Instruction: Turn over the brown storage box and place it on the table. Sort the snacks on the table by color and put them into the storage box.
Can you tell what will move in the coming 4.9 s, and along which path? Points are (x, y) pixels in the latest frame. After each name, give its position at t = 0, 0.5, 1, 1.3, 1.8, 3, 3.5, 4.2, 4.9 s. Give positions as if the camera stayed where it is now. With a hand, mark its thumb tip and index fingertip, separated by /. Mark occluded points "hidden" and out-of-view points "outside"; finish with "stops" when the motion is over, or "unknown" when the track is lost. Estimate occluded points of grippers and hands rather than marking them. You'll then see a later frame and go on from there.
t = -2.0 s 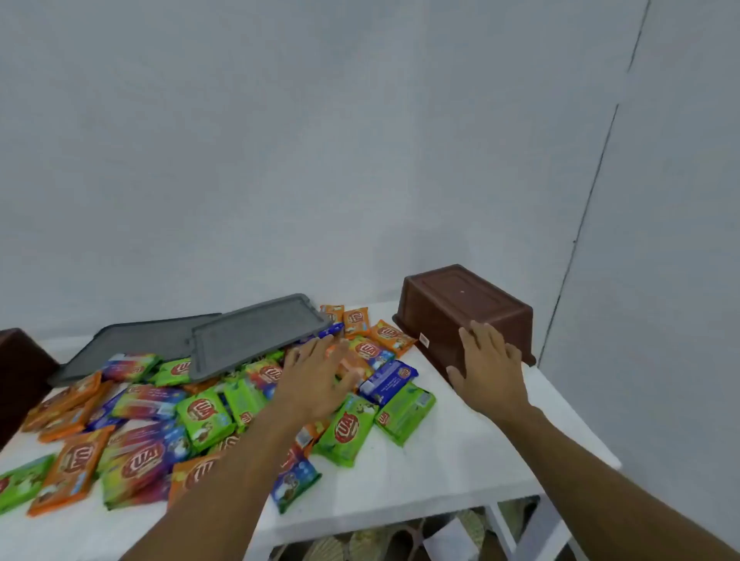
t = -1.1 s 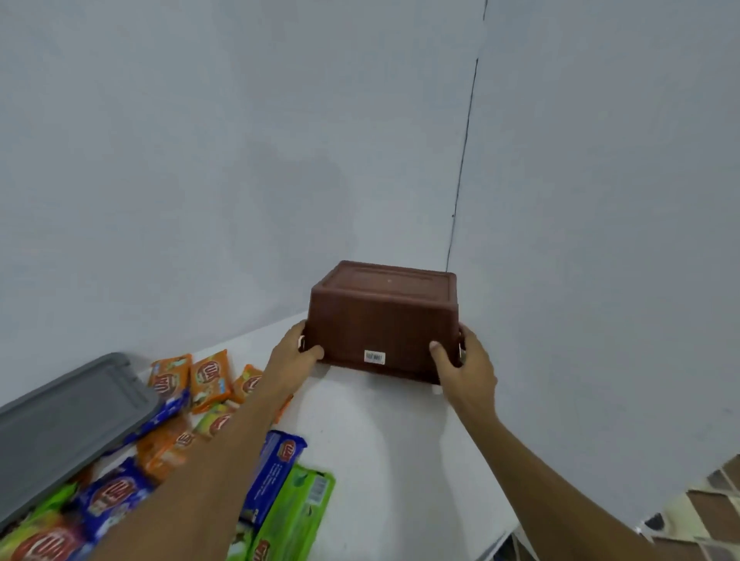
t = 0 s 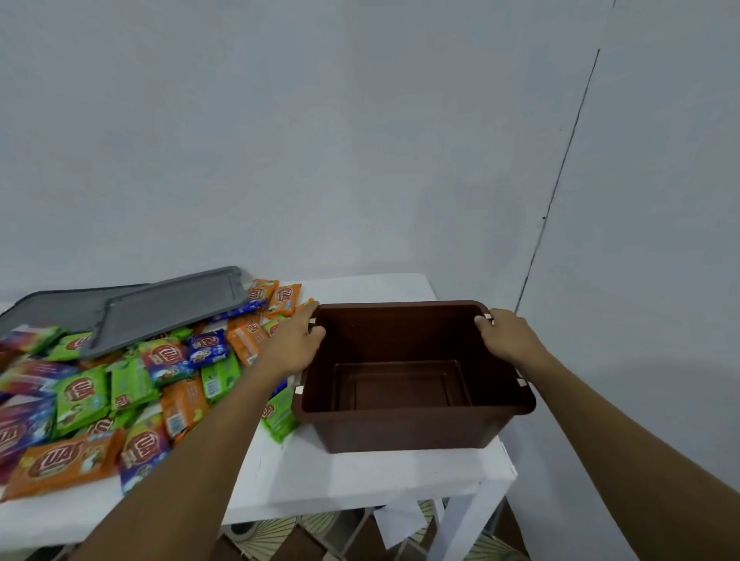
brown storage box: (413, 376) (387, 380) (380, 383) (387, 379) stops
orange snack pack: (64, 465) (64, 465) (64, 465) (64, 465) (76, 451) (275, 322) (348, 385) (351, 379) (357, 376)
rainbow snack pack: (143, 448) (143, 448) (143, 448) (143, 448) (124, 457) (371, 331) (408, 377) (405, 376) (396, 377)
left hand: (318, 327)/(317, 302) (295, 331)/(297, 305) (250, 353)/(251, 331) (125, 419)/(136, 388) (63, 484)/(95, 423) (276, 350)/(275, 301) (350, 381)/(363, 345) (341, 386)/(346, 361) (213, 350)/(218, 331)
right hand: (478, 315)/(484, 328) (453, 318)/(461, 323) (377, 329)/(374, 301) (249, 357)/(246, 332) (96, 503)/(149, 424) (363, 362)/(372, 309) (407, 381)/(391, 358) (415, 382)/(404, 361) (301, 342)/(297, 322)

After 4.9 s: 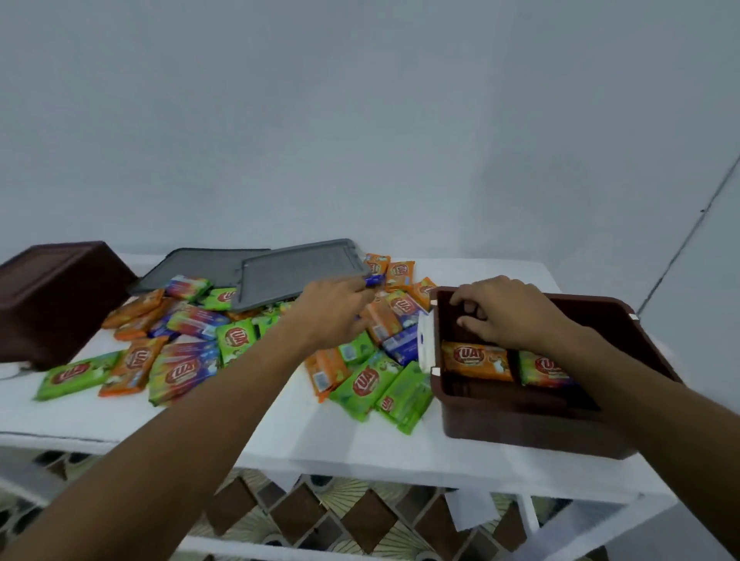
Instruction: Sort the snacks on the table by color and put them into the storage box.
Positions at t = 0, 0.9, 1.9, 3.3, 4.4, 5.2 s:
green snack pack: (236, 340) (243, 355) (291, 300) (489, 401) (480, 397) (480, 397)
orange snack pack: (326, 370) (315, 366) (369, 313) (562, 411) hidden hidden
green snack pack: (365, 384) (365, 384) (365, 384) (365, 384) (365, 384) (331, 358)
left hand: (369, 317)/(369, 299) (220, 365)/(255, 330) (291, 293)/(295, 263) (485, 396)/(494, 393) (327, 345)/(341, 322) (260, 406)/(270, 342)
right hand: (456, 319)/(449, 299) (319, 356)/(319, 368) (364, 315)/(371, 298) (568, 386)/(554, 397) (426, 312)/(415, 315) (321, 378)/(327, 322)

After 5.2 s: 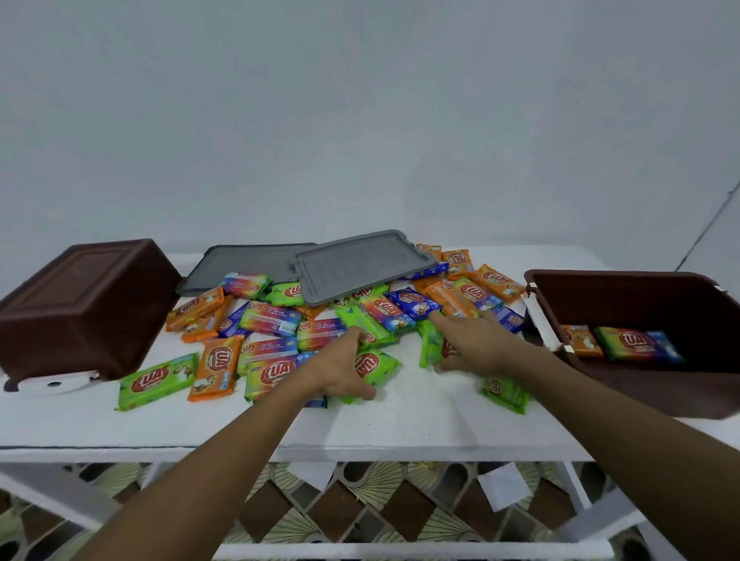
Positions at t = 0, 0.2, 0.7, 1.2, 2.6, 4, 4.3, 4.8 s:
green snack pack: (368, 370) (365, 373) (399, 318) (575, 270) (584, 333) (574, 332) stops
green snack pack: (437, 345) (446, 333) (506, 308) (663, 300) (639, 335) (646, 331) stops
rainbow snack pack: (387, 313) (387, 313) (387, 313) (387, 313) (387, 313) (387, 313) (379, 323) (366, 338)
left hand: (376, 396)/(365, 334) (371, 398)/(367, 331) (424, 316)/(397, 301) (568, 254)/(564, 247) (585, 359)/(572, 315) (505, 289)/(498, 279) (398, 338)/(405, 306) (364, 333)/(368, 319)
right hand: (434, 365)/(426, 310) (429, 340)/(434, 291) (496, 299)/(481, 277) (666, 296)/(636, 271) (658, 357)/(625, 314) (603, 287)/(608, 287) (491, 280)/(483, 279) (403, 322)/(412, 313)

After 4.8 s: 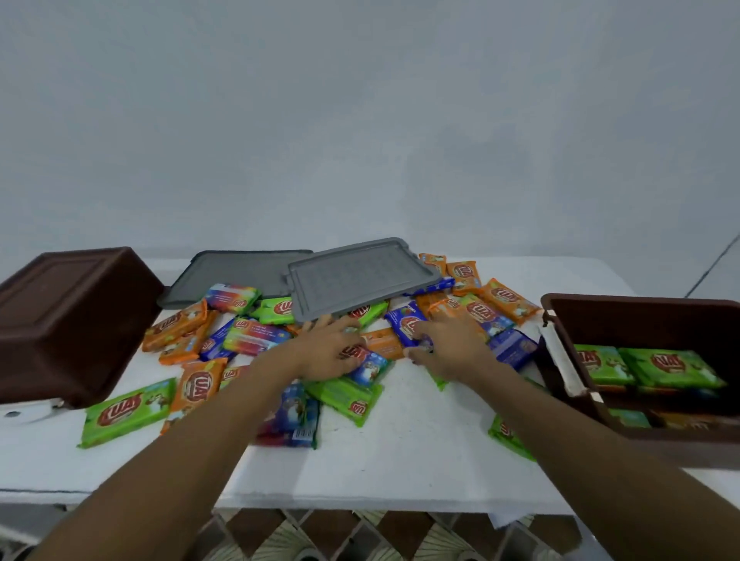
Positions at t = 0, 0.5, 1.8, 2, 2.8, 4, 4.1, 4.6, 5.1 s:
rainbow snack pack: (363, 363) (348, 347) (621, 407) (630, 414) stops
blue snack pack: (408, 325) (430, 341) (700, 416) (700, 419) (710, 416) stops
green snack pack: (347, 397) (347, 397) (347, 397) (347, 397) (347, 397) (365, 366) (366, 373) (359, 367) (348, 391)
green snack pack: (511, 434) (511, 434) (511, 434) (511, 434) (511, 434) (486, 424) (471, 387) (459, 399) (458, 393)
left hand: (361, 360)/(365, 343) (352, 347)/(349, 331) (610, 396)/(619, 383) (610, 411)/(620, 398) (583, 363)/(570, 346) (376, 347)/(373, 356) (367, 341)/(373, 360) (375, 362)/(368, 332) (347, 388)/(353, 364)
right hand: (404, 349)/(414, 337) (430, 342)/(430, 330) (716, 419)/(671, 404) (714, 420)/(670, 407) (675, 370)/(659, 345) (502, 435)/(490, 396) (466, 421)/(464, 369) (458, 395)/(461, 372) (445, 391)/(436, 350)

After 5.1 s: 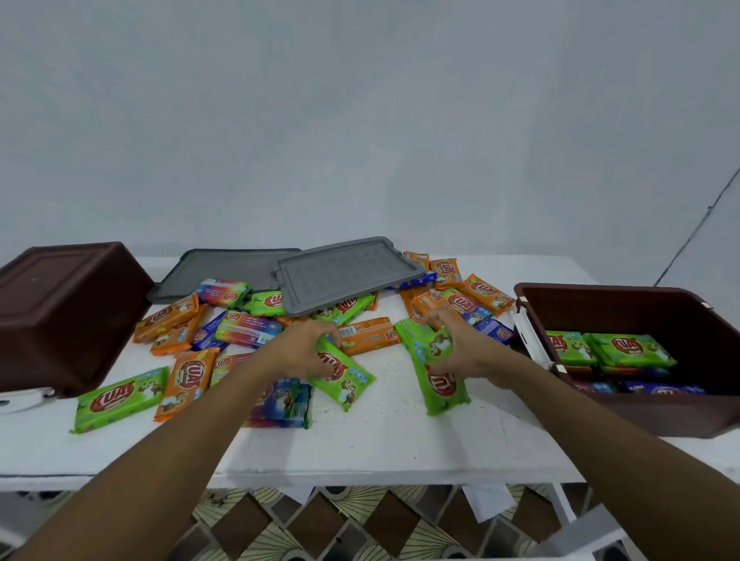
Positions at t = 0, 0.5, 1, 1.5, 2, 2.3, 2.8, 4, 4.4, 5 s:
green snack pack: (338, 372) (343, 369) (440, 318) (610, 321) (579, 343) (580, 340) (567, 341) stops
green snack pack: (439, 372) (436, 381) (571, 290) (660, 344) (637, 344) stops
rainbow snack pack: (275, 400) (275, 400) (275, 400) (275, 400) (275, 400) (275, 400) (275, 400) (246, 376) (304, 358) (337, 348)
rainbow snack pack: (277, 421) (277, 421) (277, 421) (277, 421) (277, 421) (277, 421) (277, 421) (300, 403) (378, 372) (411, 345)
left hand: (336, 371)/(342, 348) (343, 368)/(350, 349) (453, 310)/(426, 311) (614, 345)/(595, 304) (568, 352)/(560, 327) (573, 348)/(563, 326) (561, 321)/(541, 298) (250, 405)/(239, 352) (307, 386)/(304, 338) (337, 350)/(337, 337)
right hand: (428, 370)/(419, 334) (436, 386)/(424, 352) (558, 284)/(544, 262) (677, 372)/(640, 330) (644, 357)/(629, 330) (643, 356)/(628, 323) (606, 318)/(595, 306) (315, 410)/(316, 384) (389, 366)/(391, 360) (407, 343)/(403, 323)

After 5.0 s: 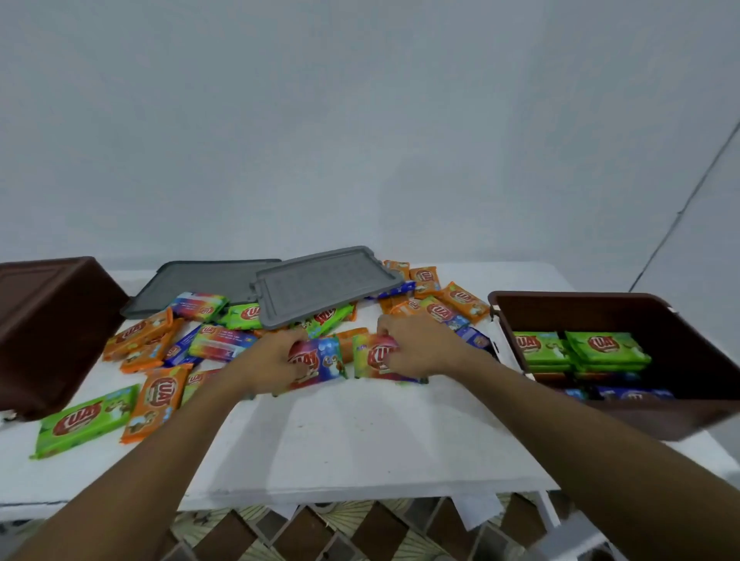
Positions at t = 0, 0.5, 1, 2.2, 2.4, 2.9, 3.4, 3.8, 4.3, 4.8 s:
rainbow snack pack: (310, 362) (507, 290) (587, 383) (565, 390) stops
rainbow snack pack: (385, 357) (601, 320) (644, 386) (642, 392) stops
orange snack pack: (349, 340) (349, 340) (349, 340) (349, 340) (349, 340) (349, 340) (337, 341) (337, 354) (329, 343) (434, 281)
green snack pack: (399, 349) (399, 349) (399, 349) (399, 349) (399, 349) (399, 349) (389, 344) (400, 359) (400, 361) (530, 291)
left hand: (311, 364)/(311, 350) (488, 298)/(495, 275) (573, 378)/(578, 364) (528, 347)/(537, 341) (541, 329)/(538, 314) (349, 373)/(345, 340) (320, 323)/(321, 334) (335, 348)/(331, 341) (332, 338)/(328, 318) (426, 276)/(429, 259)
right hand: (380, 355)/(377, 335) (608, 319)/(596, 310) (652, 379)/(618, 365) (633, 350)/(605, 343) (613, 328)/(587, 327) (452, 338)/(430, 328) (393, 363)/(397, 329) (399, 361)/(404, 344) (390, 357)/(386, 336) (532, 284)/(523, 273)

